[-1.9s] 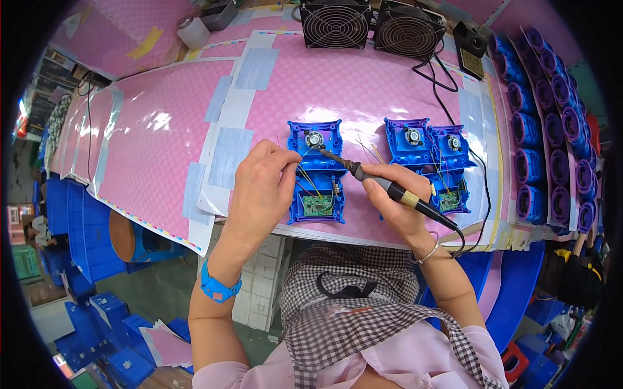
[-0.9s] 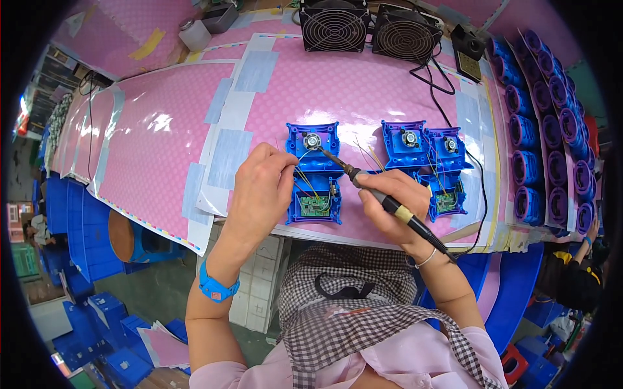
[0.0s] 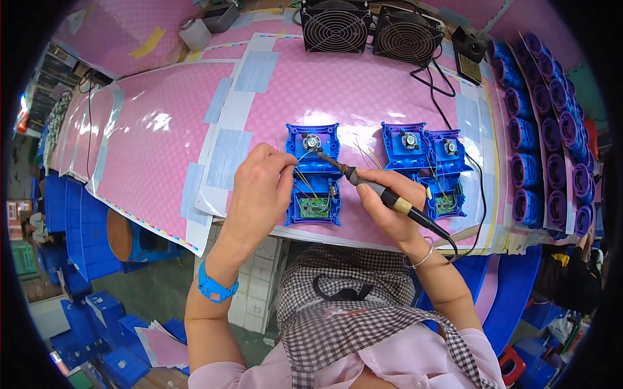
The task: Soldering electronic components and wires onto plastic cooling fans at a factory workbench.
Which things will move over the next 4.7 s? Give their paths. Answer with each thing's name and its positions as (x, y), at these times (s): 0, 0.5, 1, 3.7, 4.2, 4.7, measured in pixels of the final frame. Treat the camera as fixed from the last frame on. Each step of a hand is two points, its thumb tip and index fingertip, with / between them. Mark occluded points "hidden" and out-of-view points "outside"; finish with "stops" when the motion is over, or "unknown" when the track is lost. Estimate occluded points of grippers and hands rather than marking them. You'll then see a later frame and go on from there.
soldering iron: (383, 194) (382, 194) (379, 198) hidden (372, 203) (372, 203)

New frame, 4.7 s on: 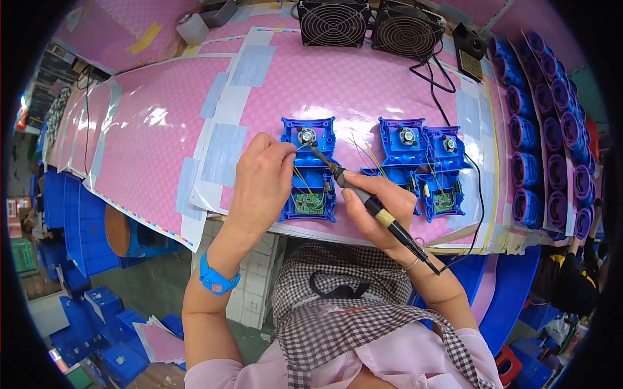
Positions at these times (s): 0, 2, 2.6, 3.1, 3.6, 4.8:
soldering iron: (368, 200) (365, 202) (355, 215) (403, 178) (395, 175) (395, 175)
left hand: (289, 157)/(292, 150) (292, 154)/(295, 147) (293, 154)/(295, 148) (297, 160)/(301, 147) (307, 157)/(309, 140) (310, 155)/(311, 142)
right hand: (347, 193)/(350, 174) (345, 196)/(347, 178) (337, 204)/(334, 187) (380, 171)/(377, 156) (374, 169)/(370, 158) (374, 171)/(371, 159)

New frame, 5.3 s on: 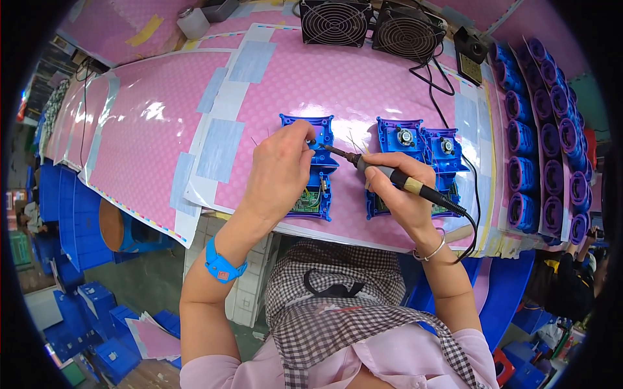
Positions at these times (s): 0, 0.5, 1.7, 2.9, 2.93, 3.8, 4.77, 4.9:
soldering iron: (392, 176) (391, 177) (396, 179) (412, 154) (415, 151) (419, 138) (391, 174) (392, 174)
left hand: (308, 151)/(309, 137) (310, 151)/(309, 137) (252, 145)/(248, 135) (282, 158)/(280, 160) (277, 155)/(278, 159) (284, 158)/(287, 148) (302, 151)/(300, 140) (302, 151)/(300, 139)
right hand: (370, 170)/(368, 158) (370, 172)/(366, 159) (373, 173)/(372, 158) (410, 146)/(397, 138) (415, 144)/(401, 136) (436, 131)/(422, 135) (369, 168)/(368, 157) (369, 168)/(368, 158)

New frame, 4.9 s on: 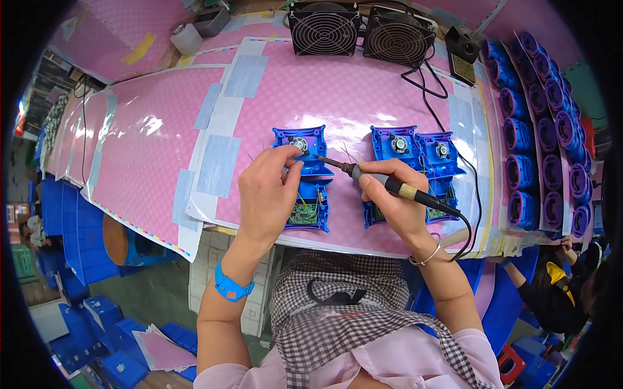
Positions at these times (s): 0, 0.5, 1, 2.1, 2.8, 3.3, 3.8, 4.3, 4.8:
left hand: (297, 164)/(295, 152) (299, 164)/(299, 151) (247, 171)/(240, 165) (303, 167)/(302, 161) (305, 168)/(304, 162) (306, 168)/(305, 160) (306, 168)/(305, 160) (306, 166)/(305, 161) (289, 166)/(288, 158)

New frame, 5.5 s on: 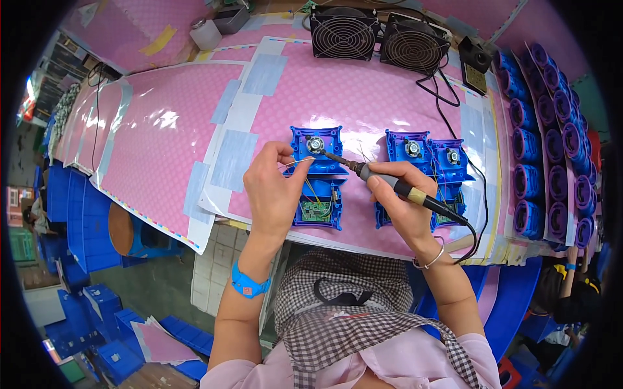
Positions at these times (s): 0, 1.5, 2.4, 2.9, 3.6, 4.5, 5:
soldering iron: (396, 185) (387, 183) (391, 182) (408, 180) (490, 170) (481, 207) (401, 183)
blue housing with speaker and circuit board: (316, 177) (316, 177) (316, 177) (316, 177) (307, 162) (167, 113) (167, 113)
blue housing half with speaker: (409, 150) (409, 150) (409, 150) (409, 150) (409, 150) (409, 150) (382, 157)
blue housing half with circuit board: (386, 210) (386, 210) (386, 210) (386, 210) (386, 210) (386, 210) (349, 213)
left hand: (304, 158)/(290, 151) (309, 164)/(307, 156) (309, 163)/(307, 156) (309, 163)/(307, 156) (320, 174)/(313, 173) (357, 191)/(338, 193) (334, 208)/(314, 216)
right hand: (372, 180)/(372, 167) (364, 180)/(363, 167) (366, 178)/(364, 165) (383, 173)/(383, 159) (489, 173)/(487, 152) (464, 196)/(468, 183) (397, 188)/(390, 180)

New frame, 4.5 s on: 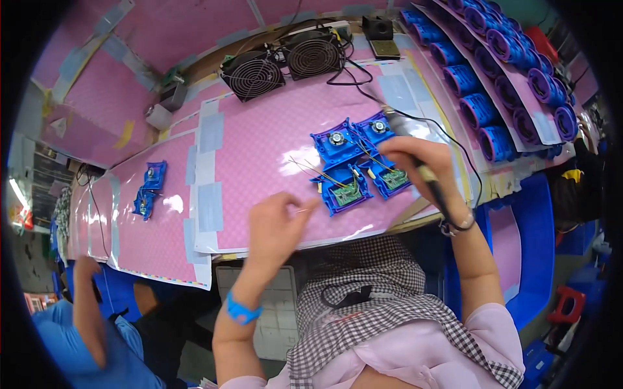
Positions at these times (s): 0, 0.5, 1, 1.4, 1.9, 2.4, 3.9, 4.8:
soldering iron: (414, 159) (340, 174) (389, 194) (382, 188) (378, 188) (376, 189) (383, 179) (385, 180)
blue housing half with speaker: (337, 144) (318, 161) (308, 172) stops
blue housing half with circuit board: (344, 190) (308, 218) (313, 221) stops
left hand: (303, 196)/(293, 205) (298, 218)/(286, 231) (239, 194)/(245, 188) (293, 188)/(291, 183) (294, 186)/(293, 182) (294, 186)/(292, 182) (313, 180)/(310, 176) (288, 185)/(279, 180)
right hand: (390, 157)/(388, 144) (341, 180)/(329, 176) (371, 191)/(362, 176) (360, 188)/(357, 175) (356, 187)/(352, 175) (357, 190)/(352, 176) (364, 180)/(359, 170) (365, 182)/(361, 170)

